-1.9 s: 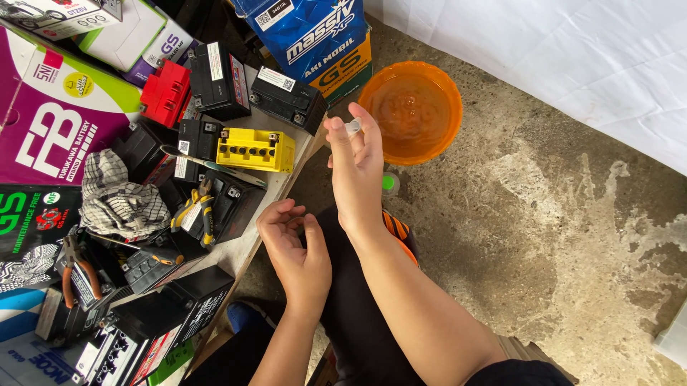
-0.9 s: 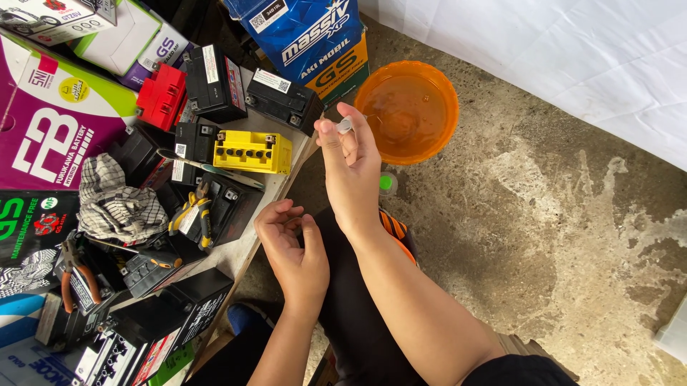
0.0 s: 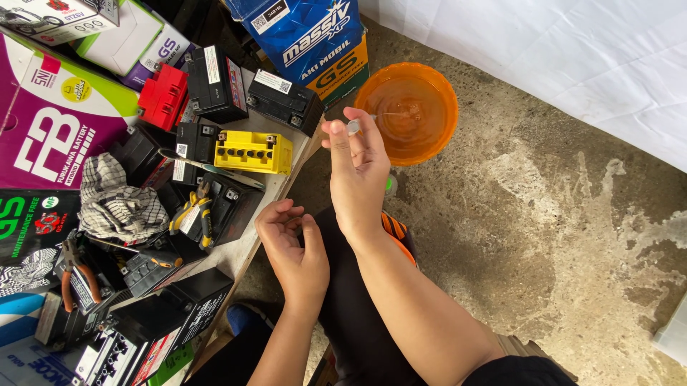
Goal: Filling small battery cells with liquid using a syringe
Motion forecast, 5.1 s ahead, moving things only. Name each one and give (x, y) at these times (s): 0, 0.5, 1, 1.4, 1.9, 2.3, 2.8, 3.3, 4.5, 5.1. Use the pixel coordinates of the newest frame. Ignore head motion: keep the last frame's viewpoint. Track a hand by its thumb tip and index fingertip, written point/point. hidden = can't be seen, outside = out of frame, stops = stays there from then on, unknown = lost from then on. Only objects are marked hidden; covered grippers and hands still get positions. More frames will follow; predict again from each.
clear plastic syringe: (353, 128) (355, 128) (353, 128) (351, 129) (349, 130) (325, 140) (204, 240) outside (32, 362) (25, 356)
left hand: (306, 217)/(292, 205) (306, 216)/(291, 206) (305, 217)/(290, 205) (306, 217)/(291, 205) (305, 218)/(290, 204) (315, 226)/(297, 216) (153, 384)/outside outside (17, 367)/outside (53, 360)/outside
right hand: (334, 123)/(342, 110) (336, 122)/(344, 110) (337, 124)/(341, 114) (336, 125)/(338, 115) (336, 124)/(335, 115) (313, 143)/(313, 115) (206, 222)/(188, 206) outside (13, 370)/outside (7, 375)/outside

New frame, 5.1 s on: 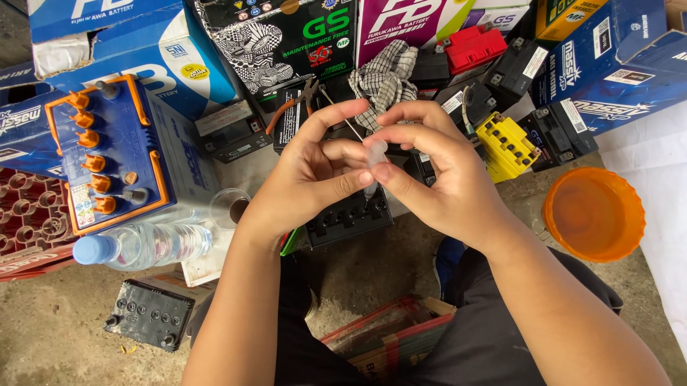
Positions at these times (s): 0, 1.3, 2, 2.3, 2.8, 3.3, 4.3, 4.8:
clear plastic syringe: (375, 166) (374, 182) (368, 181) (366, 178) (364, 168) (368, 166) stops
left hand: (367, 182)/(364, 105) (366, 190)/(375, 115) (362, 183)/(368, 112) (359, 179)/(367, 111) (355, 155)/(365, 98) (358, 150)/(364, 84) (351, 159)/(365, 98) (364, 183)/(384, 164)
right hand: (377, 171)/(370, 146) (377, 186)/(363, 173) (370, 176)/(352, 167) (369, 172)/(351, 162) (364, 155)/(350, 141) (366, 146)/(352, 133) (363, 135)/(350, 119) (371, 150)/(371, 100)

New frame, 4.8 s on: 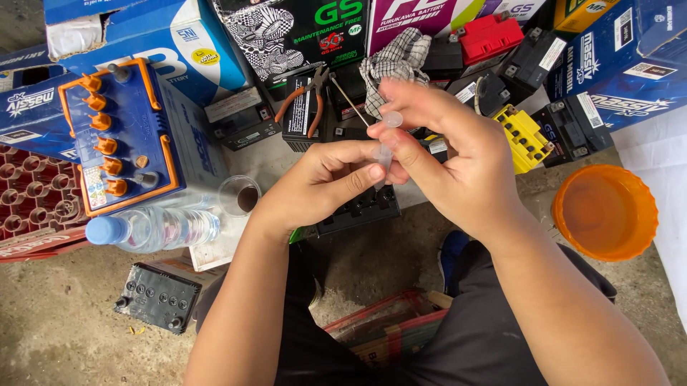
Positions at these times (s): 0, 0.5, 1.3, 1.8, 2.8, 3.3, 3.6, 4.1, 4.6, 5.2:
clear plastic syringe: (385, 153) (378, 153) (373, 169) (379, 172) stops
left hand: (378, 176)/(399, 157) (376, 169)/(396, 156) (370, 185)/(389, 159) (369, 180)/(388, 163) (367, 179)/(388, 162) (368, 181)/(386, 169) (367, 182)/(387, 170) (369, 182)/(388, 172) (370, 173)/(393, 150) (369, 175)/(389, 156)
right hand: (387, 142)/(390, 88) (382, 136)/(380, 119) (376, 167)/(371, 146) (374, 177)/(372, 159) stops

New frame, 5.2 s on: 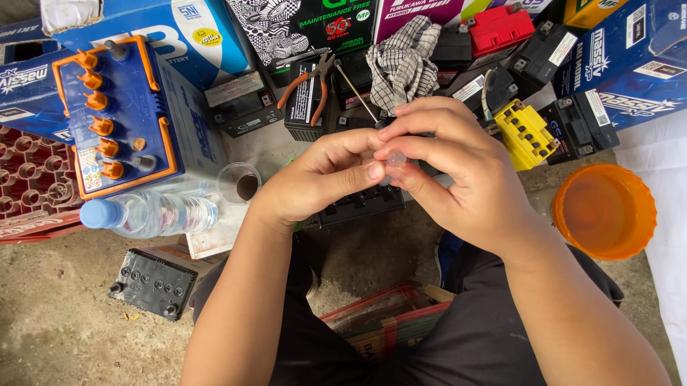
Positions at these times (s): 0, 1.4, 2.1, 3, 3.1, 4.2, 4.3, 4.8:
clear plastic syringe: (392, 167) (394, 159) (400, 150) (463, 173) (456, 176) (424, 178) (421, 164) (387, 130)
left hand: (380, 171)/(401, 152) (386, 152)/(412, 142) (386, 155)/(401, 147) (443, 200)/(478, 168) (436, 196)/(470, 175) (426, 168)/(456, 148) (416, 155)/(454, 137) (378, 127)/(409, 102)
right hand: (383, 175)/(384, 154) (401, 154)/(388, 137) (404, 129)/(401, 114) (490, 123)/(497, 84) (480, 131)/(488, 93) (433, 164)/(428, 121) (443, 175)/(441, 99) (430, 181)/(436, 127)

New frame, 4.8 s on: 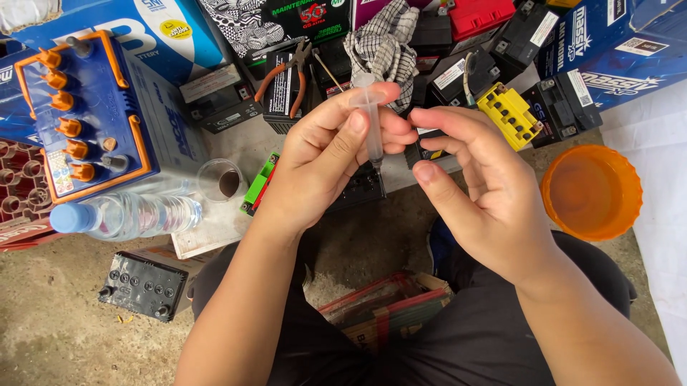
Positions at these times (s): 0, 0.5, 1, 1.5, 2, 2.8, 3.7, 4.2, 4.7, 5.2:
clear plastic syringe: (371, 121) (364, 121) (378, 128) (379, 142) (385, 147) (387, 152) (387, 148) (385, 142) stops
left hand: (362, 118)/(393, 91) (356, 121)/(386, 95) (375, 133)/(400, 111) (375, 147)/(392, 138) (380, 160)/(398, 145) (380, 167)/(399, 147) (372, 142)/(398, 130) (373, 132)/(395, 121) (368, 134)/(393, 109) (366, 126)/(401, 122)
right hand: (418, 173)/(422, 117) (425, 167)/(428, 117) (416, 154)/(418, 104) (378, 138)/(365, 108) (383, 155)/(370, 129) (382, 160)/(370, 137) (389, 143)/(376, 125) (386, 131)/(377, 115) (383, 134)/(366, 111) (388, 125)/(371, 115)

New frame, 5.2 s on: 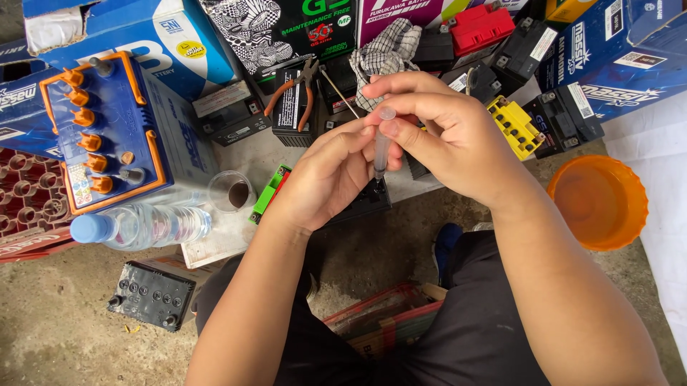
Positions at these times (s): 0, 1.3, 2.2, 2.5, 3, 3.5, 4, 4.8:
clear plastic syringe: (382, 143) (385, 140) (387, 134) (385, 128) (378, 130) (379, 127) stops
right hand: (388, 129)/(371, 121) (388, 117)/(380, 99) (383, 98)/(375, 79) (383, 91)/(374, 72) (376, 90)/(368, 80) (377, 88)/(371, 75) (377, 79)/(368, 69) (379, 80)/(370, 66)

